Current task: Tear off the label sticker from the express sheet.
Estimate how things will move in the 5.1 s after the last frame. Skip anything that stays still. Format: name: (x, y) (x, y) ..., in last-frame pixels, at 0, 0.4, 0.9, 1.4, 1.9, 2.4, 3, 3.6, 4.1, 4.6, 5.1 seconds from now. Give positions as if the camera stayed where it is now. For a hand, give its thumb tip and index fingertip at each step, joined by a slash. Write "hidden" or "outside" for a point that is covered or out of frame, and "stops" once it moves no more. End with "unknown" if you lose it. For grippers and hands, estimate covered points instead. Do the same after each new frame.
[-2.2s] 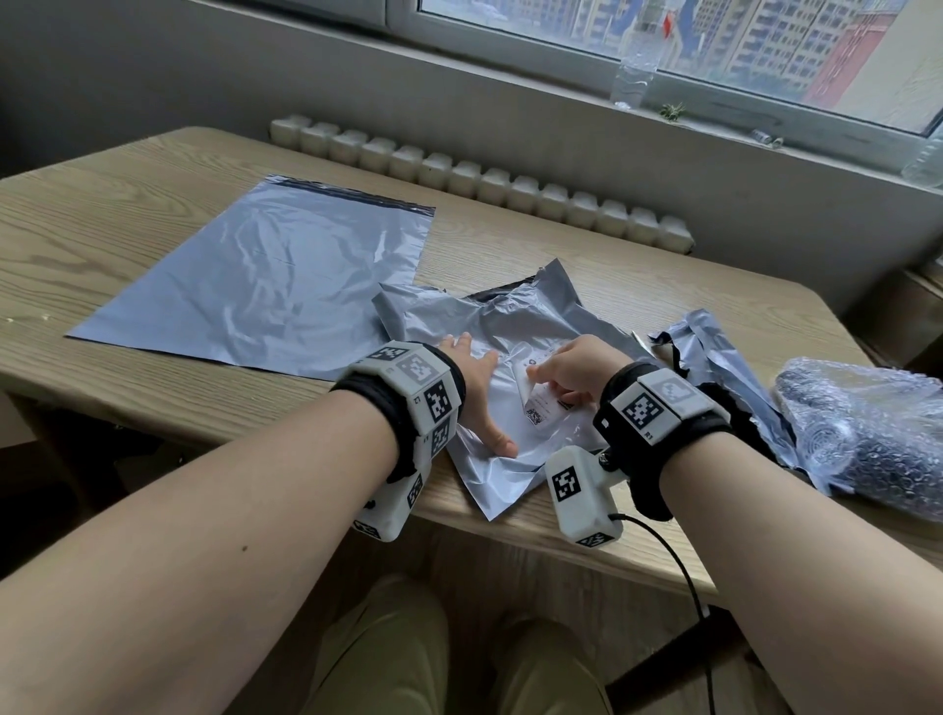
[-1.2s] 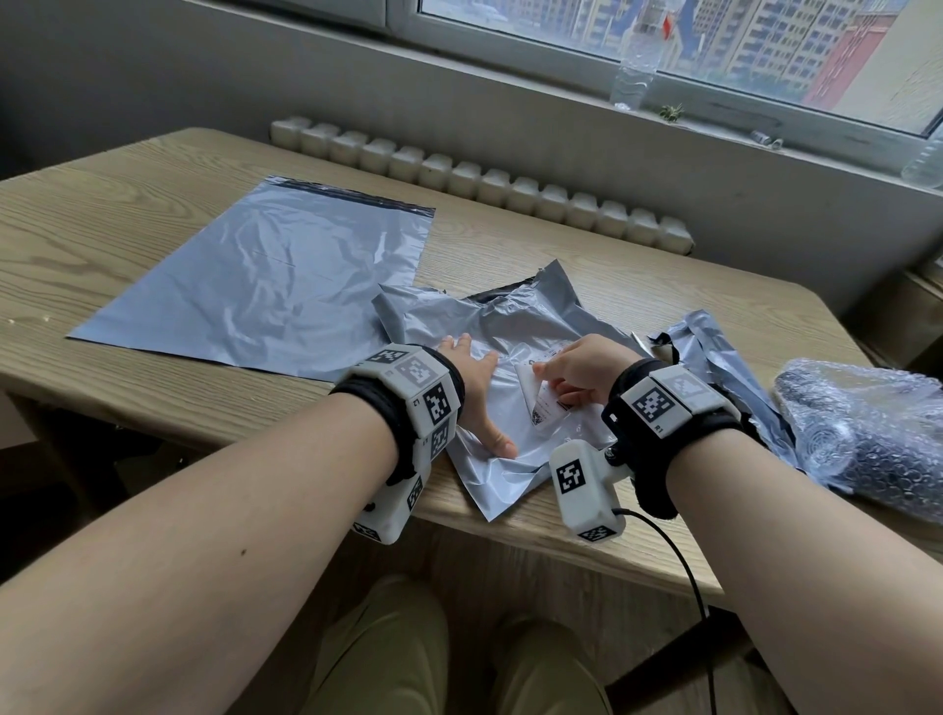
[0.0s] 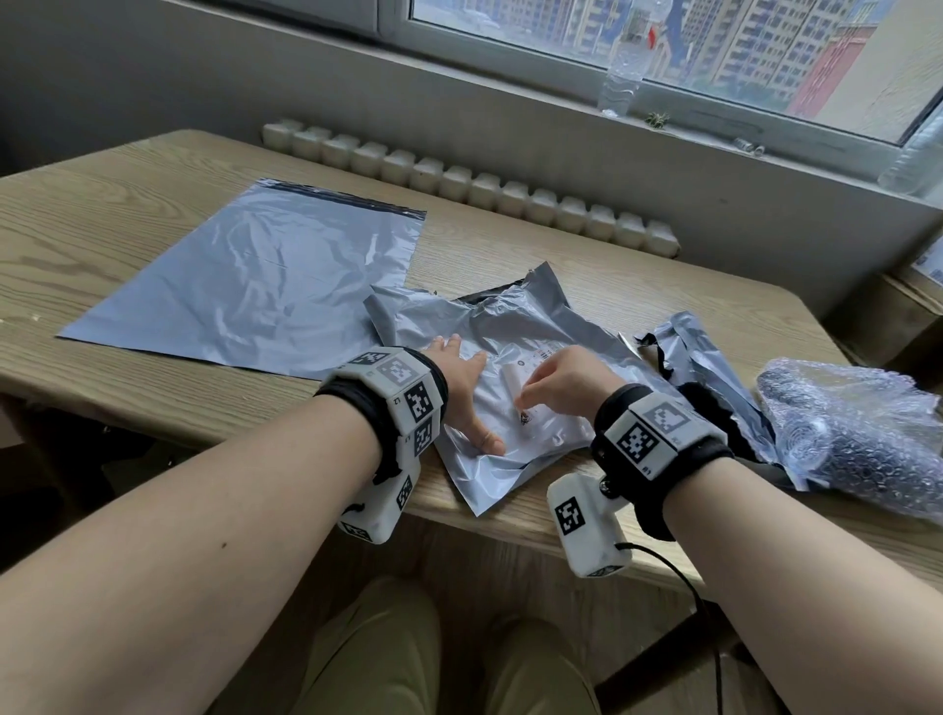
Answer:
left hand: (500, 450)/(481, 346) (499, 452)/(482, 346) (499, 452)/(481, 347) (502, 449)/(481, 347) (525, 461)/(477, 399) (520, 463)/(477, 381) (518, 463)/(481, 372) (513, 467)/(484, 373) (512, 420)/(483, 375) (505, 424)/(481, 360) (509, 421)/(483, 357)
right hand: (512, 402)/(519, 399) (518, 396)/(525, 394) (521, 391)/(531, 391) (519, 379)/(526, 398) (516, 412)/(528, 406) (522, 404)/(534, 398) (528, 395)/(542, 394) (531, 386)/(536, 393) (522, 397)/(529, 394) (524, 393)/(540, 390) (526, 388)/(544, 388)

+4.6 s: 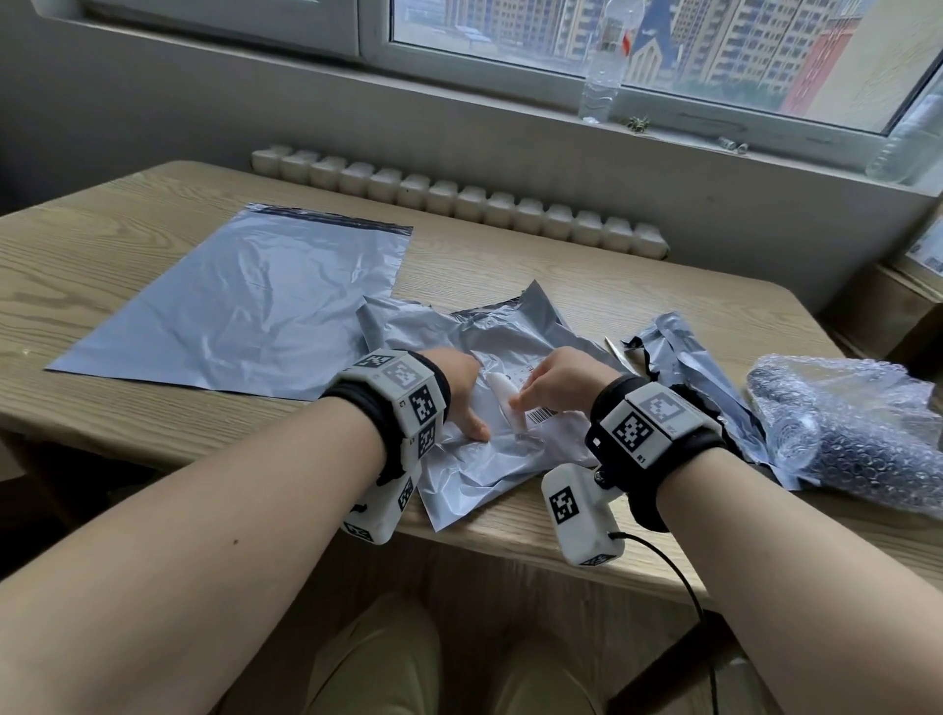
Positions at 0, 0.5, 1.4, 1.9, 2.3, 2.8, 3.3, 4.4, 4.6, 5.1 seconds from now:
left hand: (490, 435)/(467, 372) (494, 432)/(469, 369) (491, 437)/(490, 417) (492, 435)/(491, 415) (493, 436)/(490, 415) (492, 437)/(490, 416) (505, 441)/(485, 419) (479, 405)/(462, 395) (484, 417)/(466, 410) (490, 415)/(458, 398)
right hand: (508, 403)/(525, 399) (510, 398)/(529, 397) (520, 404)/(540, 401) (522, 400)/(535, 403) (524, 401)/(539, 398) (523, 400)/(540, 397) (517, 382)/(527, 401) (524, 392)/(524, 417) (489, 389)/(506, 414) (510, 409)/(534, 410)

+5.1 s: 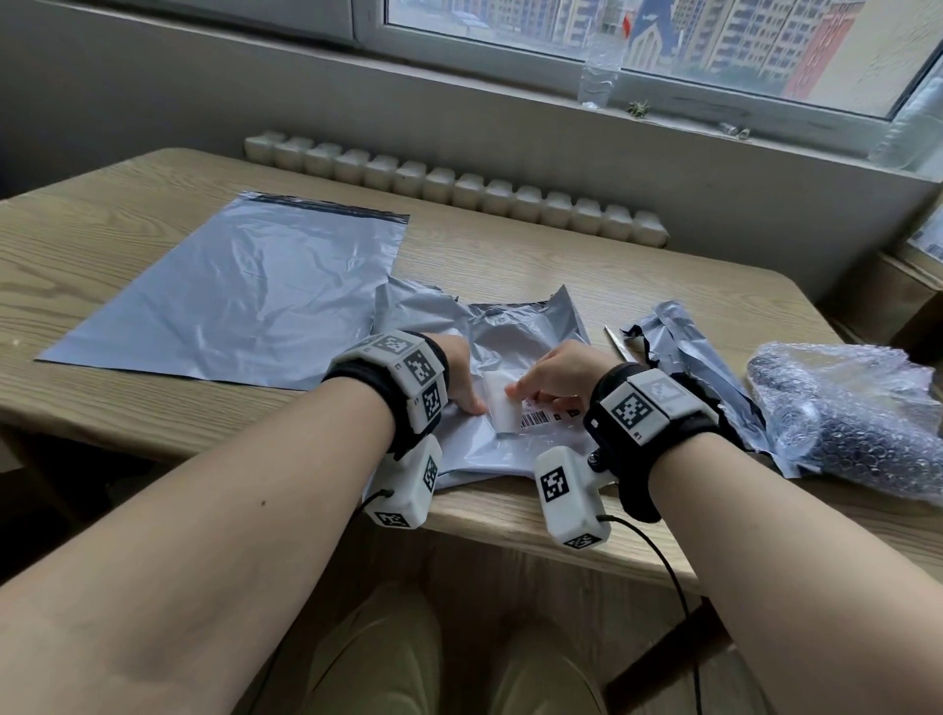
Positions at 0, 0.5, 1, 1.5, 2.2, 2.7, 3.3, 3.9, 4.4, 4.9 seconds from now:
left hand: (488, 405)/(456, 387) (487, 411)/(471, 365) (491, 412)/(484, 342) (495, 418)/(486, 345) (498, 428)/(478, 343) (496, 439)/(479, 341) (494, 440)/(479, 341) (495, 441)/(479, 342) (498, 439)/(480, 345) (497, 426)/(481, 345)
right hand: (509, 398)/(533, 399) (507, 396)/(525, 401) (510, 396)/(527, 401) (514, 394)/(531, 399) (502, 383)/(524, 407) (503, 399)/(525, 409) (507, 400)/(525, 409) (520, 402)/(540, 398) (523, 401)/(537, 391) (529, 406)/(545, 392)

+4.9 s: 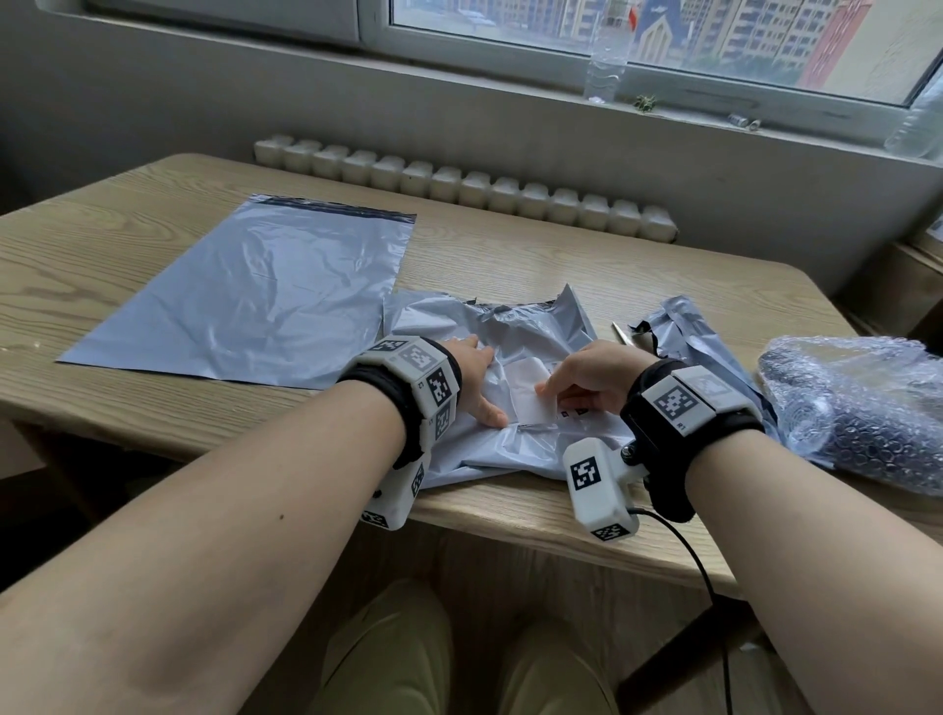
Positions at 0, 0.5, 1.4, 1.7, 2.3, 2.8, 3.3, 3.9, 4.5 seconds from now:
left hand: (504, 423)/(488, 343) (503, 424)/(488, 343) (502, 425)/(490, 342) (503, 425)/(491, 342) (502, 425)/(490, 342) (503, 425)/(490, 343) (511, 430)/(502, 360) (530, 444)/(508, 343) (528, 445)/(507, 341)
right hand: (535, 403)/(551, 389) (540, 400)/(551, 387) (545, 394)/(552, 381) (548, 394)/(550, 382) (550, 391)/(552, 382) (547, 387)/(553, 378) (532, 377)/(552, 385) (547, 389)/(561, 383) (553, 386)/(572, 377)

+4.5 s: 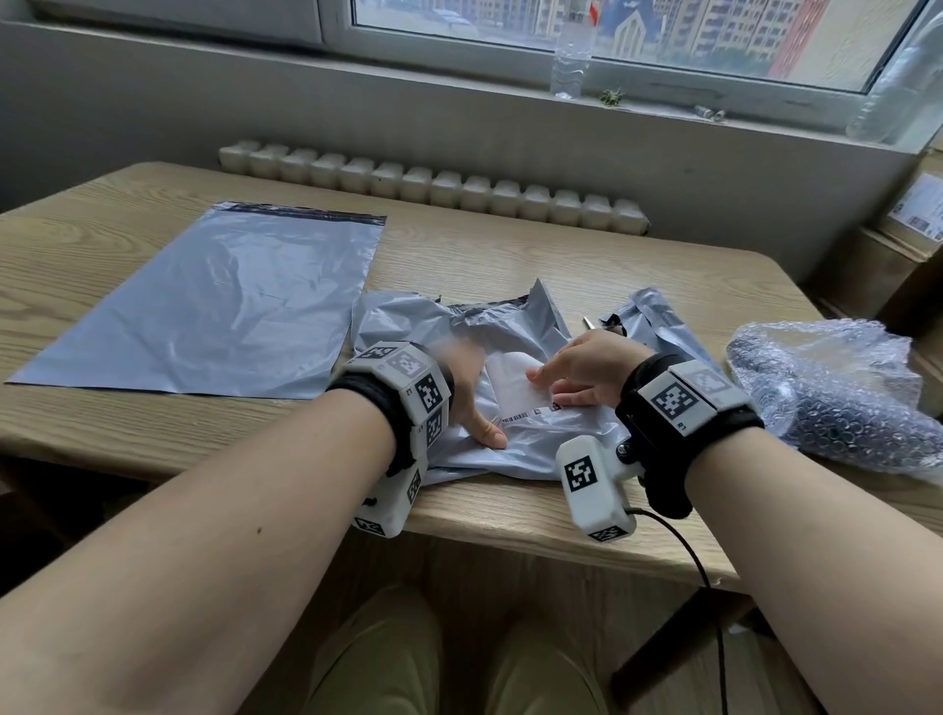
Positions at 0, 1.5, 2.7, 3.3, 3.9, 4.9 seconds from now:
white shipping label sticker: (517, 385) (531, 385) (536, 384) (539, 384) stops
left hand: (500, 444)/(478, 340) (496, 399)/(476, 348) (501, 422)/(487, 363) (501, 423)/(487, 362) (508, 383)/(484, 367) (500, 403)/(483, 355)
right hand: (522, 383)/(540, 373) (549, 386)/(555, 376) (555, 383)/(559, 377) (560, 384)/(559, 378) (563, 383)/(565, 377) (568, 381)/(565, 375)

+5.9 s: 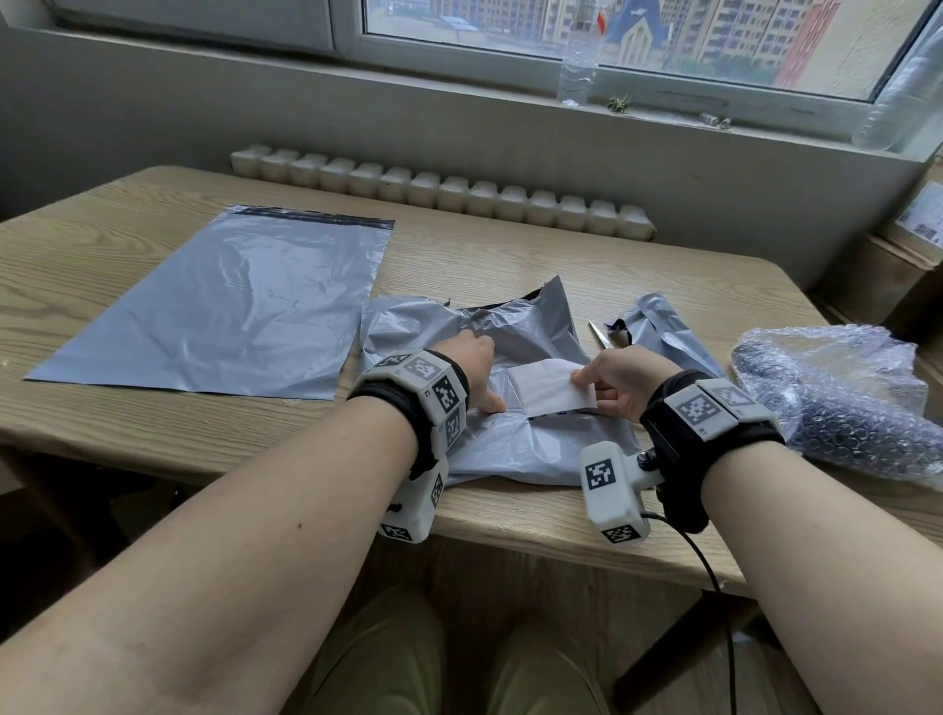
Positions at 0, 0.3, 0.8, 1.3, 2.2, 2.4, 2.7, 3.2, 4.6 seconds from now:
left hand: (506, 402)/(482, 359) (504, 399)/(481, 388) (525, 397)/(477, 402) (521, 426)/(479, 397) (520, 427)/(479, 395) (520, 427)/(479, 395) (520, 423)/(478, 394) (522, 424)/(479, 395) (517, 430)/(501, 374)
right hand: (575, 386)/(574, 377) (561, 336)/(567, 380) (528, 395)/(554, 398) (543, 403)/(573, 397) (549, 396)/(569, 397) (550, 395)/(569, 396) (553, 393)/(571, 393) (556, 395)/(570, 395) (587, 371)/(592, 372)

